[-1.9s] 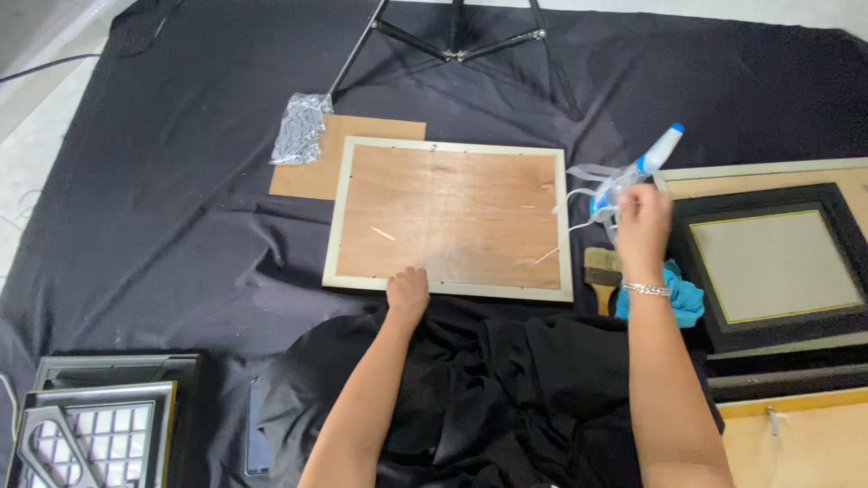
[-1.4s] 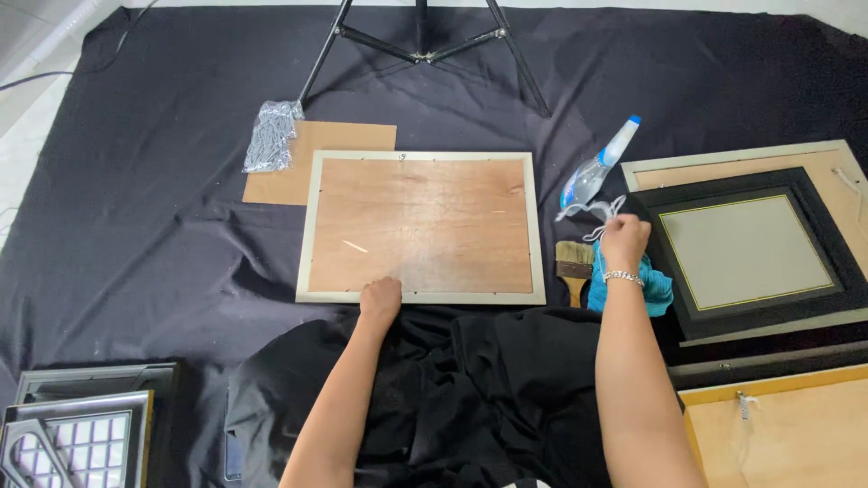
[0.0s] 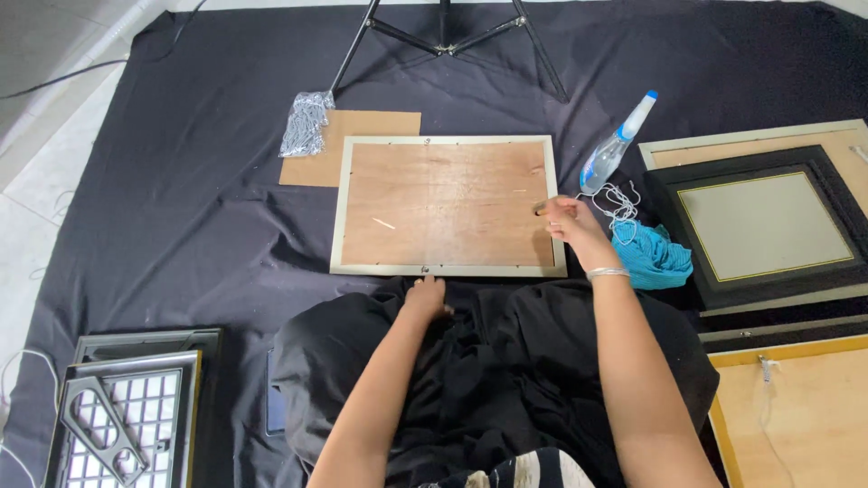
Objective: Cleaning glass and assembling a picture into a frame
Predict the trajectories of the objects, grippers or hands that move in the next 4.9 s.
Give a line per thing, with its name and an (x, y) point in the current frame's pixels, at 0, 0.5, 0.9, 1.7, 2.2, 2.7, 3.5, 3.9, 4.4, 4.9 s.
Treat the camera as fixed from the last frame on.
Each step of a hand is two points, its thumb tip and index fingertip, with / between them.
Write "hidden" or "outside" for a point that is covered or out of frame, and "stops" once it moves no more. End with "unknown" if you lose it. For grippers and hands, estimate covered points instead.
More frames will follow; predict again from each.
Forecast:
wooden paintbrush with red tip: (549, 210) (551, 241) (417, 262) (395, 251) (555, 227) (561, 219) (546, 217) (532, 150) (474, 141) (336, 144)
left hand: (449, 307)/(437, 289) (353, 220)/(352, 221) (320, 232)/(324, 233) (305, 230)/(311, 234) (319, 231)/(323, 234) (325, 232)/(330, 235) (340, 234)/(344, 240) (345, 235)/(345, 243) (348, 231)/(349, 237) (350, 232)/(352, 239)
right hand: (549, 211)/(558, 200) (540, 235)/(556, 238) (413, 256)/(428, 266) (399, 247)/(406, 254) (559, 218)/(569, 224) (561, 213)/(568, 216) (543, 200)/(556, 210) (535, 137)/(542, 140) (478, 133)/(484, 137) (332, 137)/(343, 151)

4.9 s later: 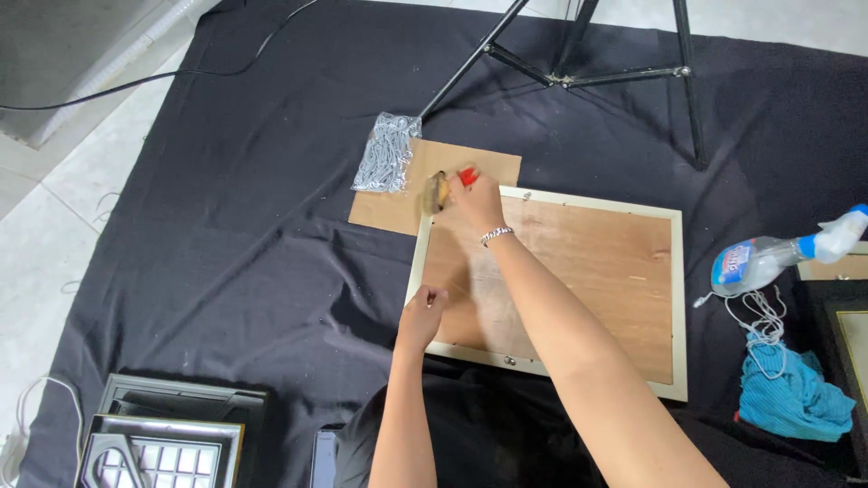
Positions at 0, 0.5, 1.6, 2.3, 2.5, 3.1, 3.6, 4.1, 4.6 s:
wooden paintbrush with red tip: (446, 187) (453, 198) (511, 340) (673, 377) (579, 369) (466, 344) (683, 380) (743, 359) (710, 315)
left hand: (446, 295)/(443, 297) (425, 288)/(427, 287) (387, 273)/(389, 267) (388, 278)/(393, 273) (390, 277)/(394, 271) (390, 277)/(395, 274) (394, 280)/(398, 276) (397, 284)/(400, 281) (405, 284)/(408, 282)
right hand: (442, 176)/(451, 194) (453, 187)/(462, 197) (525, 336)/(527, 337) (675, 370)/(682, 378) (570, 364)/(583, 390) (474, 357)/(468, 341) (694, 390)/(685, 375) (743, 355)/(746, 353) (716, 301)/(730, 319)

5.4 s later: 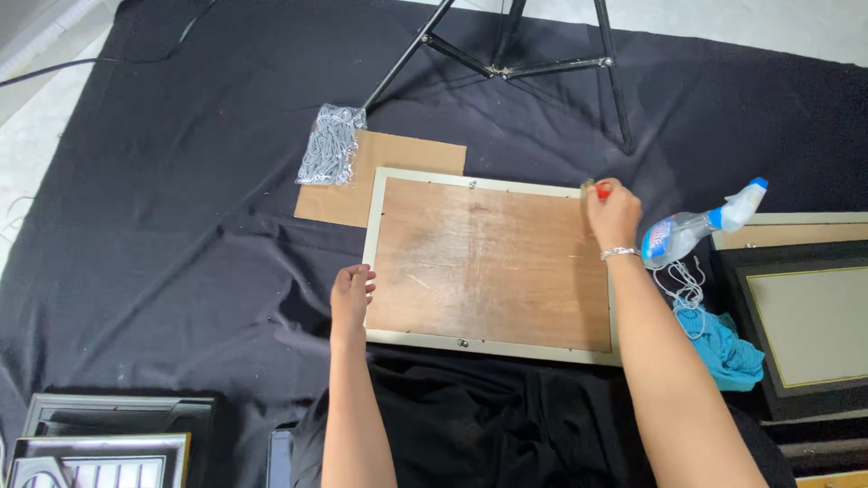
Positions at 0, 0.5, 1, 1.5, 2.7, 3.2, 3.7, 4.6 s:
wooden paintbrush with red tip: (594, 191) (418, 170) (402, 223) (493, 320) (643, 294) (646, 312) stops
left hand: (363, 271)/(367, 269) (366, 268)/(371, 267) (356, 264)/(360, 261) (354, 270)/(357, 264) (378, 289)/(375, 289) (488, 328)/(491, 332) (492, 336)/(493, 340) (481, 340)/(478, 320)
right hand: (591, 188)/(599, 189) (409, 167)/(420, 173) (397, 212)/(414, 236) (506, 315)/(506, 316) (612, 335)/(631, 320) (581, 336)/(579, 337) (570, 333)/(565, 338) (576, 339)/(570, 340)

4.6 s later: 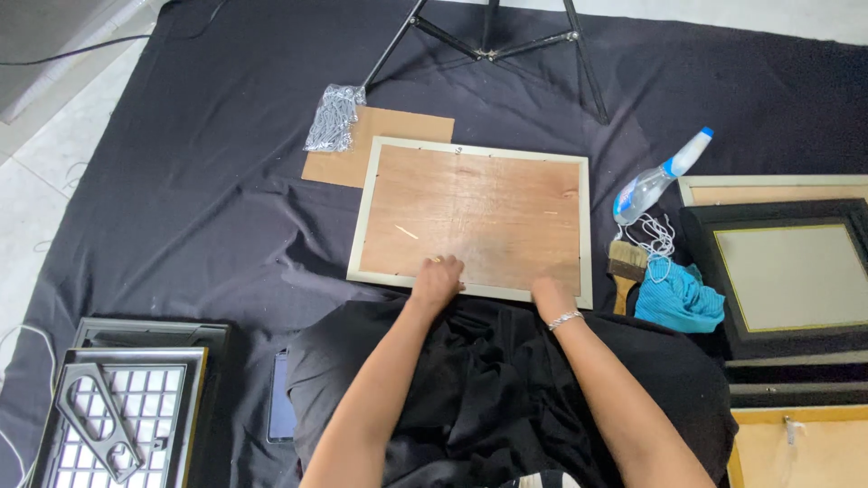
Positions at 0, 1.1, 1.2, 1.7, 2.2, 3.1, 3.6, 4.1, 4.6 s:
left hand: (460, 289)/(456, 269) (359, 242)/(349, 240) (350, 236)/(351, 240) (348, 234)/(351, 237) (352, 233)/(352, 234) (402, 272)/(402, 276) (407, 274)/(407, 281) (404, 272)/(407, 276) (481, 310)/(469, 280)
right hand: (545, 288)/(541, 291) (526, 256)/(543, 247) (526, 256)/(542, 248) (524, 253)/(541, 243) (526, 254)/(542, 245) (458, 299)/(459, 280) (460, 291)/(462, 285) (464, 292)/(462, 283) (570, 248)/(576, 246)

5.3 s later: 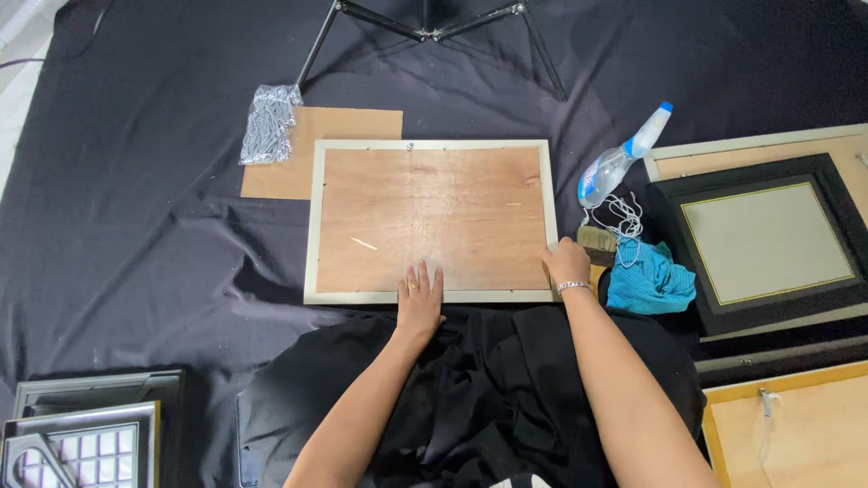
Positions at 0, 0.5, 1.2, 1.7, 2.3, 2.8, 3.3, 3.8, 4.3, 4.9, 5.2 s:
turquoise cloth: (650, 279) (650, 279) (650, 279) (647, 272) (645, 238) stops
red utility knife: hidden hidden hidden (615, 304) (626, 299) (677, 278) (512, 246) (507, 259) (530, 288) (532, 282) (533, 275)
left hand: (442, 321)/(438, 268) (444, 319)/(440, 267) (445, 314)/(444, 265) (447, 309)/(447, 262) (537, 306)/(548, 277) (537, 315)/(553, 284) (443, 281)/(439, 269) (448, 275)/(445, 264) (442, 290)/(428, 255) (439, 300)/(428, 255) (440, 300)/(429, 254)
right hand: (545, 251)/(561, 252) (550, 250)/(563, 252) (609, 238)/(611, 224) (644, 304)/(652, 290) (618, 301)/(642, 312) (691, 280)/(685, 261) (509, 260)/(510, 242) (505, 250)/(505, 251) (524, 276)/(545, 270) (529, 269)/(549, 268) (531, 258)/(541, 261)

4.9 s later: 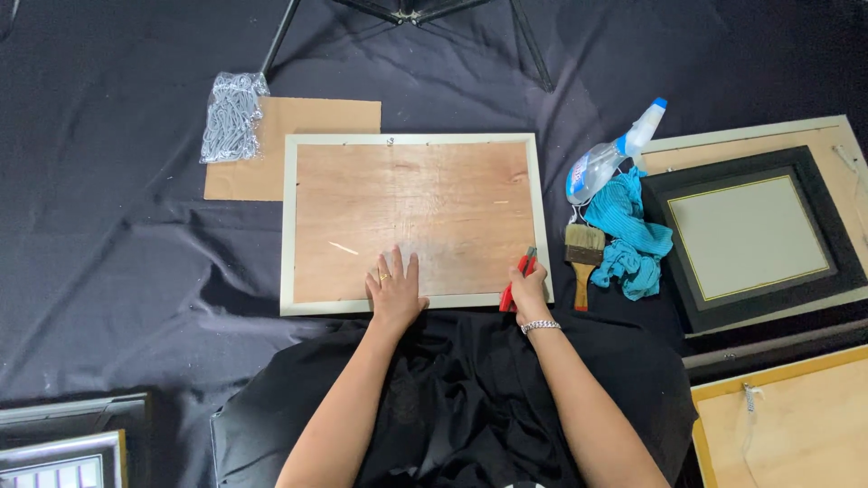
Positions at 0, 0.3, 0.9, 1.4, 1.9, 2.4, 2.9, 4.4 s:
red utility knife: (518, 278) (520, 272) (556, 263) (570, 264) (553, 243) (538, 238) (535, 236) (553, 179)
right hand: (516, 265)/(535, 263) (518, 255)/(528, 257) (557, 246)/(552, 253) (571, 246)/(570, 251) (538, 254)/(556, 254) (538, 253)/(554, 249) (538, 252)/(554, 244) (541, 185)/(556, 188)

